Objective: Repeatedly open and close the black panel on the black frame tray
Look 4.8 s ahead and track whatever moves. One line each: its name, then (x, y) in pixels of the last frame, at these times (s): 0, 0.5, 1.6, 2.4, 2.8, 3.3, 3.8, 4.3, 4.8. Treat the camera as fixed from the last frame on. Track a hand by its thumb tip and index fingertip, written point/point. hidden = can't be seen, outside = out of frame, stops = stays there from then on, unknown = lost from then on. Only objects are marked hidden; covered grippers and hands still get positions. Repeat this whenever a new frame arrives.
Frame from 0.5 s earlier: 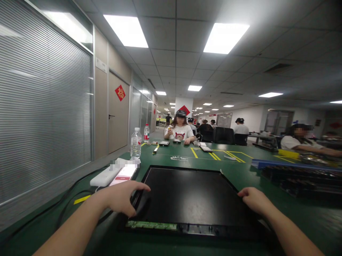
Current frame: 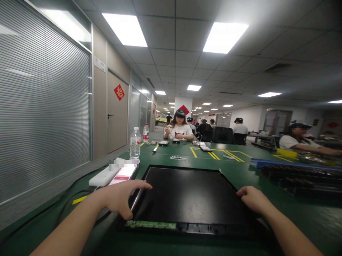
left hand: (126, 218)/(150, 186) (125, 217)/(151, 188) (132, 218)/(152, 187) (130, 217)/(150, 188) (143, 189)/(146, 184) (138, 189)/(147, 188) (138, 190)/(149, 187) (138, 189)/(147, 185) (138, 190)/(143, 186)
right hand: (246, 200)/(237, 196) (246, 201)/(236, 197) (245, 201)/(236, 199) (245, 202)/(238, 203) (245, 200)/(238, 199) (244, 200)/(238, 200) stops

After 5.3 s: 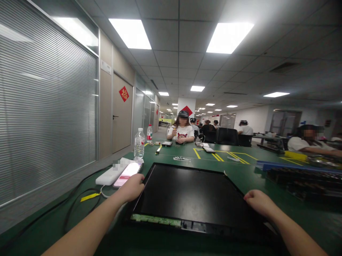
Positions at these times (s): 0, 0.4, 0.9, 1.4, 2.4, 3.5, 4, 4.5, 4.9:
black flat panel: (193, 191) (193, 189) (193, 187) (193, 189) (194, 185) (199, 176) (220, 174) (245, 177) (269, 180)
left hand: (142, 186)/(147, 186) (144, 181)/(149, 174) (150, 177)/(147, 168) (151, 184)/(155, 178) (157, 174)/(158, 169) (145, 161)/(153, 162) (139, 159)/(147, 162) (155, 190)/(157, 179) (155, 196)/(157, 187)
right hand: (249, 202)/(244, 204) (249, 202)/(244, 204) (249, 202)/(244, 203) (249, 202)/(244, 203) (248, 198)/(243, 195) (250, 176)/(242, 182) (258, 177)/(259, 179) unknown

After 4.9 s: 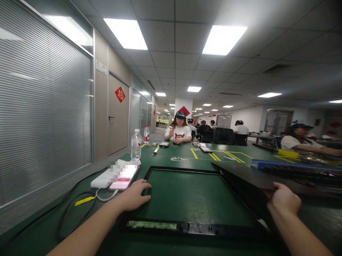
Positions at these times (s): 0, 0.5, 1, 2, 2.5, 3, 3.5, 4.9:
black flat panel: (262, 178) (259, 179) hidden hidden hidden (247, 180) (249, 178) hidden
left hand: (151, 197)/(153, 188) (151, 197)/(153, 188) (151, 197)/(152, 188) (143, 194)/(153, 188) (139, 196)/(152, 189) (141, 195)/(152, 189) (143, 194)/(152, 186) (144, 184)/(150, 180)

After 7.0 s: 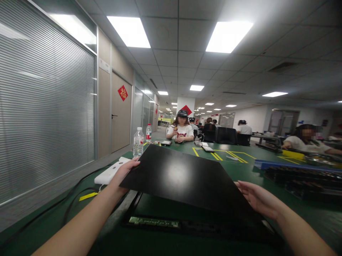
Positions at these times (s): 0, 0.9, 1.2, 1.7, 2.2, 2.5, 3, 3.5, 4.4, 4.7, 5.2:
black flat panel: (184, 177) (184, 180) (186, 181) (188, 183) (190, 183) (190, 184) (191, 186) stops
left hand: (142, 164)/(147, 155) (143, 165)/(145, 159) (146, 167)/(148, 162) (149, 169)/(151, 164) (150, 171)/(153, 166) (152, 171)/(155, 165) (152, 174)/(155, 169) (153, 176)/(155, 171) (153, 177)/(152, 173) (152, 177)/(153, 173) (152, 179)/(153, 177)
right hand: (236, 184)/(230, 184) (238, 180)/(239, 175) (241, 179)/(240, 177) (243, 179)/(241, 182) (243, 180)/(242, 182) (243, 180)/(243, 182) (239, 183)/(240, 184) (239, 186)/(239, 187) (241, 188)/(240, 187) (242, 189)/(241, 186) (241, 186)/(241, 184)

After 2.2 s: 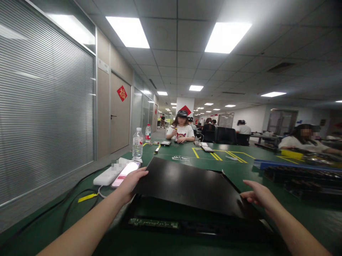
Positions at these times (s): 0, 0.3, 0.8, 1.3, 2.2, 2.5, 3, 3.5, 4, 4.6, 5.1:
black flat panel: (190, 184) (190, 185) (191, 187) (191, 188) (191, 188) (191, 188) (191, 190) (192, 193) stops
left hand: (150, 172)/(153, 167) (152, 173)/(155, 167) (152, 175)/(155, 170) (153, 177)/(155, 172) (152, 178)/(152, 174) (152, 178)/(153, 174) (152, 180)/(153, 179) (151, 186)/(150, 188) (149, 188)/(149, 190) stops
right hand: (243, 180)/(241, 183) (243, 181)/(243, 182) (239, 184)/(239, 185) (239, 187)/(239, 188) (241, 189)/(240, 187) stops

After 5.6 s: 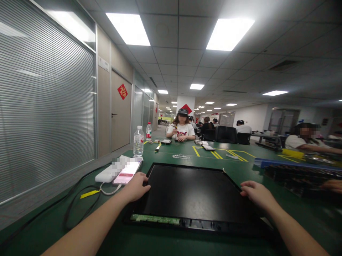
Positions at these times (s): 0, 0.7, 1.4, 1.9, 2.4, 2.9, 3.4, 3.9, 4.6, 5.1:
left hand: (150, 186)/(150, 184) (146, 209)/(154, 183) (145, 213)/(157, 184) (147, 206)/(155, 183) (143, 187)/(151, 186) (142, 188)/(151, 184) (142, 187)/(150, 185) (142, 187)/(150, 185) (141, 186)/(149, 177) (145, 184)/(152, 172)
right hand: (243, 187)/(241, 186) (244, 188)/(241, 187) (244, 188)/(241, 187) (244, 188)/(241, 188) (243, 188)/(240, 187) (244, 189)/(240, 187) (244, 189)/(240, 187) (244, 189)/(240, 188) (246, 188)/(243, 188) (243, 194)/(241, 195)

